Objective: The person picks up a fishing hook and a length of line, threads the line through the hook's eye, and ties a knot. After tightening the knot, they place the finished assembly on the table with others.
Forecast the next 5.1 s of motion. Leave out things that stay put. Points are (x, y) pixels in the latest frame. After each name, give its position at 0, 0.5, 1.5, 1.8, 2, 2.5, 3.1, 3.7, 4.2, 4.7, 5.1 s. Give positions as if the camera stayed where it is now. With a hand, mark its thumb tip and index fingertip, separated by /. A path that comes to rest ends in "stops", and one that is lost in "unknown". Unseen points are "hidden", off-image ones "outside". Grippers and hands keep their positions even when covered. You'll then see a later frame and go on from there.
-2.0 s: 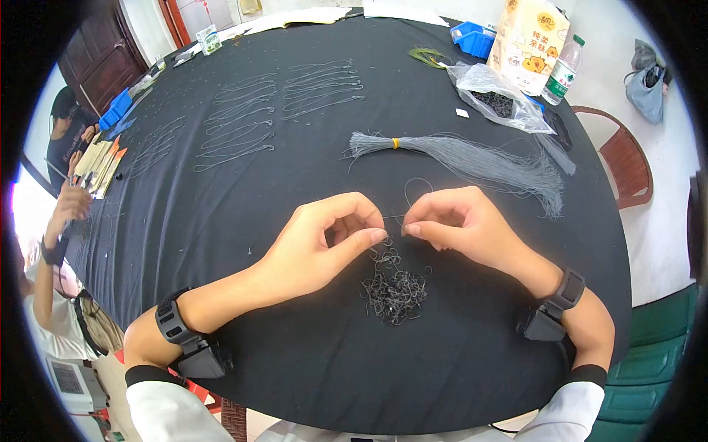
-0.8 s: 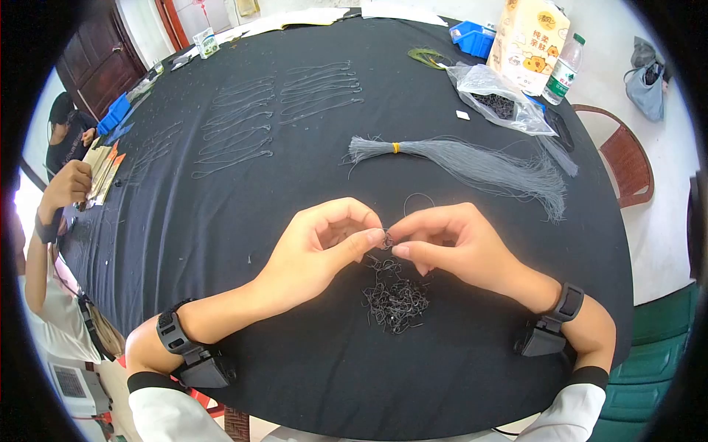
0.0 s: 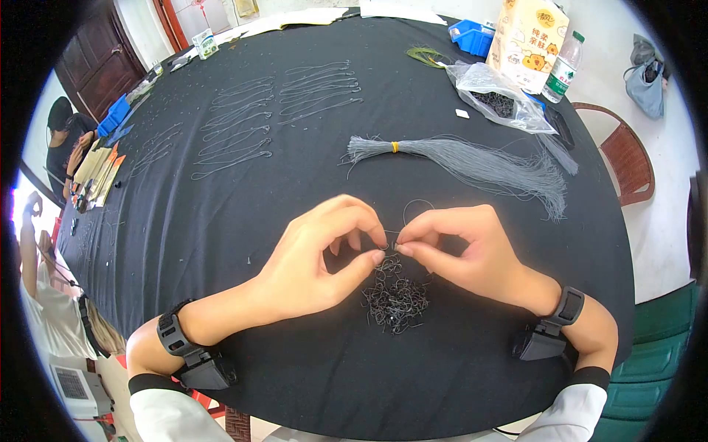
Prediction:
small dark fishing hook: (394, 248) (391, 251) (391, 256) (391, 260) (393, 259) (391, 256) (386, 229) (378, 216) (377, 211) (376, 208) (389, 207)
strand of gray fishing line: (416, 200) (413, 200) hidden hidden hidden hidden (416, 241) (415, 234) (411, 228) (407, 225) (394, 228)
left hand: (381, 256)/(378, 245) (379, 255)/(380, 243) (373, 257)/(377, 246) (373, 260)/(382, 248) (375, 263)/(382, 250) (375, 257)/(382, 248) (368, 234)/(371, 226) (361, 222)/(364, 214) (362, 217)/(365, 210) (361, 214)/(368, 208) (371, 238)/(382, 231)
right hand: (407, 247)/(405, 242) (406, 251)/(407, 246) (403, 251)/(397, 255) (404, 259)/(396, 260) (402, 256)/(395, 257) (403, 255)/(397, 255) (396, 178)/(385, 178) (362, 210)/(360, 203) (399, 194)/(395, 186) (395, 200)/(400, 187) (415, 206)/(403, 188)

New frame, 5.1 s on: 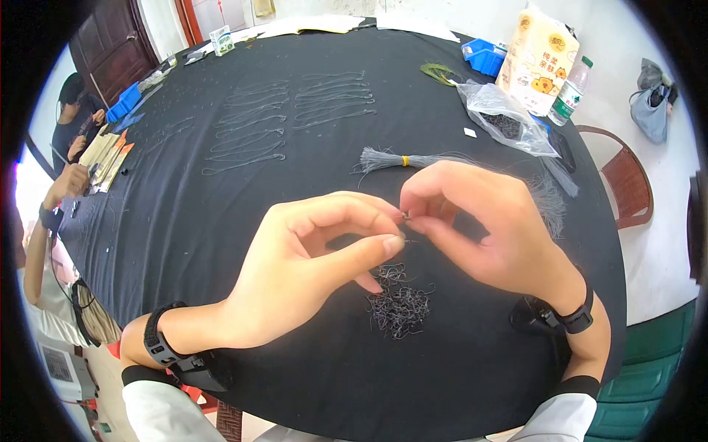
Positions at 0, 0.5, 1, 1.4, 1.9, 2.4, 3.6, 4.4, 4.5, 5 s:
small dark fishing hook: (405, 218) (367, 184) (281, 105) (304, 130) (283, 114) (215, 64) (257, 18) (235, 37) (254, 51) (261, 62)
strand of gray fishing line: (408, 238) (437, 183) (409, 124) (400, 184) (405, 185) (366, 132) (325, 133) (392, 126) (355, 176) (367, 190)
left hand: (387, 246)/(396, 240) (334, 185)/(354, 177) (245, 104)/(280, 93) (270, 117)/(306, 110) (240, 108)/(287, 90) (169, 70)/(220, 48) (206, 12)/(257, 8) (200, 34)/(236, 32) (222, 40)/(253, 43) (224, 55)/(255, 56)
right hand: (428, 219)/(420, 201) (517, 171)/(513, 159) (535, 173)/(535, 168) (518, 197)/(519, 189) (512, 204)/(507, 192) (505, 220)/(504, 213) (411, 255)/(406, 217) (477, 209)/(467, 209) (470, 201)/(463, 200) (453, 261)/(456, 250)

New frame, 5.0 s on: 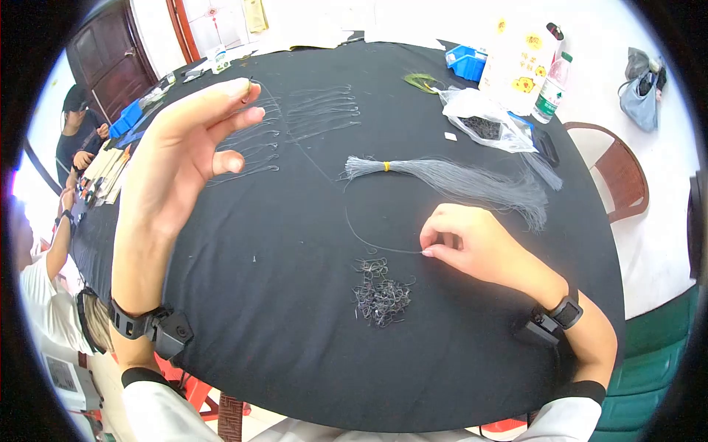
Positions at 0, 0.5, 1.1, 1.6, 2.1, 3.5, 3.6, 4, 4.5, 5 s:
small dark fishing hook: (248, 91) (300, 105) (383, 218) (389, 238) (386, 250) (391, 246) (391, 246) (388, 251) stops
strand of gray fishing line: (340, 190) (336, 200) (351, 249) (392, 233) (390, 262) (395, 251) (396, 251) hidden hidden hidden
left hand: (219, 87)/(244, 85) (274, 101)/(293, 102) (369, 209)/(379, 208) (373, 240)/(377, 239) (366, 253)/(371, 248) (371, 251)/(375, 243) (371, 252)/(375, 244) (364, 254)/(369, 247) (373, 250)/(377, 243) (379, 247)/(379, 246)
right hand: (430, 254)/(433, 244) (421, 246)/(419, 232) (388, 232)/(394, 223) (423, 211)/(413, 194) (400, 243)/(394, 245) (410, 244)/(399, 251) (410, 245)/(400, 249) (395, 255)/(389, 252) (403, 256)/(398, 239) (409, 261)/(402, 244)

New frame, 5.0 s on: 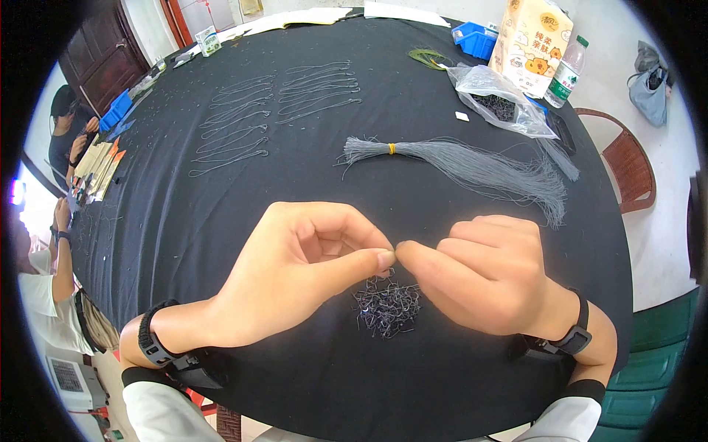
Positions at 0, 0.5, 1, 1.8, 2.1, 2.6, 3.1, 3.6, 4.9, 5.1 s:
small dark fishing hook: (395, 256) (402, 255) (403, 258) (395, 232) (394, 236) (396, 237) (405, 256) (404, 249) (403, 255) (404, 258)
strand of gray fishing line: hidden (400, 258) (396, 255) (396, 248) (400, 247) (399, 246) (403, 234) stops
left hand: (389, 256)/(389, 253) (388, 263)/(389, 253) (368, 256)/(372, 250) (357, 234)/(373, 226) (357, 235)/(376, 229) (359, 241)/(375, 226) (368, 260)/(390, 249) (364, 252)/(386, 241) (363, 258)/(385, 247) (366, 260)/(386, 251)
right hand: (425, 271)/(418, 251) (422, 254)/(419, 243) (405, 266)/(388, 273) (409, 272)/(392, 272) (413, 270)/(406, 268) (417, 268)/(405, 263) (430, 249)/(430, 245) (424, 254)/(429, 248) (428, 259)/(427, 251) (427, 256)/(426, 241)

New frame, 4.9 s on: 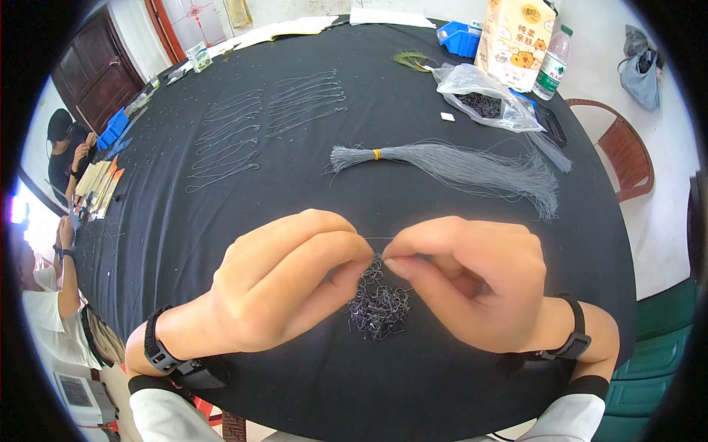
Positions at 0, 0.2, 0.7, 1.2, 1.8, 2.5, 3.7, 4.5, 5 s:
small dark fishing hook: (378, 256) (380, 259) (379, 261) (385, 277) (373, 252) (382, 258) (378, 255) (386, 270) (392, 271)
strand of gray fishing line: (377, 238) (376, 237) (379, 246) (383, 260) (365, 260) (379, 253) (365, 271) (386, 254) (390, 251)
left hand: (342, 262)/(358, 249) (345, 263)/(359, 253) (345, 265)/(362, 252) (355, 279)/(369, 270) (340, 254)/(349, 244) (349, 264)/(362, 257) (341, 256)/(346, 241) (355, 270)/(371, 264) (360, 273)/(374, 264)
right hand: (402, 259)/(397, 251) (402, 257)/(396, 242) (395, 274)/(388, 261) (396, 253)/(398, 242) (375, 275)/(356, 273) (408, 259)/(398, 237) (376, 292)/(363, 285) (407, 240)/(392, 226) (405, 235)/(397, 220)

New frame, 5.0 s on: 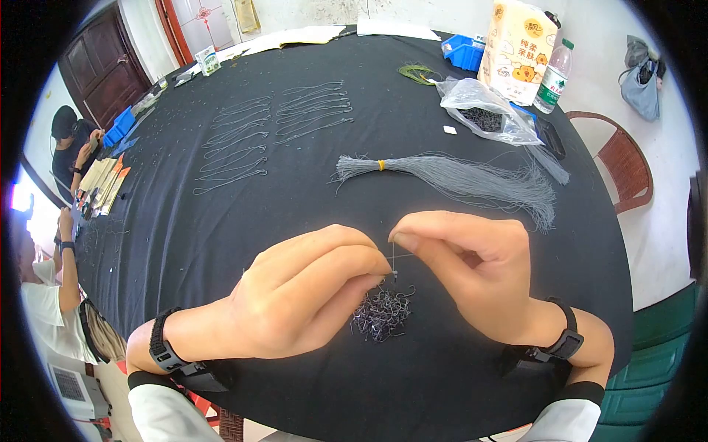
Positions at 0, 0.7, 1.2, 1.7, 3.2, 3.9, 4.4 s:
small dark fishing hook: (395, 274) (386, 281) (383, 269) (390, 285) (389, 275) (384, 284) (389, 281)
strand of gray fishing line: (393, 256) (378, 281) (394, 267) hidden (399, 274) (374, 283) hidden
left hand: (365, 276)/(378, 267) (348, 271)/(362, 263) (349, 267)/(367, 258) (355, 280)/(373, 276) (351, 272)/(370, 264) (351, 269)/(363, 266) (356, 274)/(368, 271)
right hand: (407, 241)/(400, 227) (380, 289)/(358, 283) (393, 302)/(385, 288) (383, 275)/(366, 274) (398, 307)/(393, 289) (374, 307)/(366, 299) (420, 299)/(400, 272)

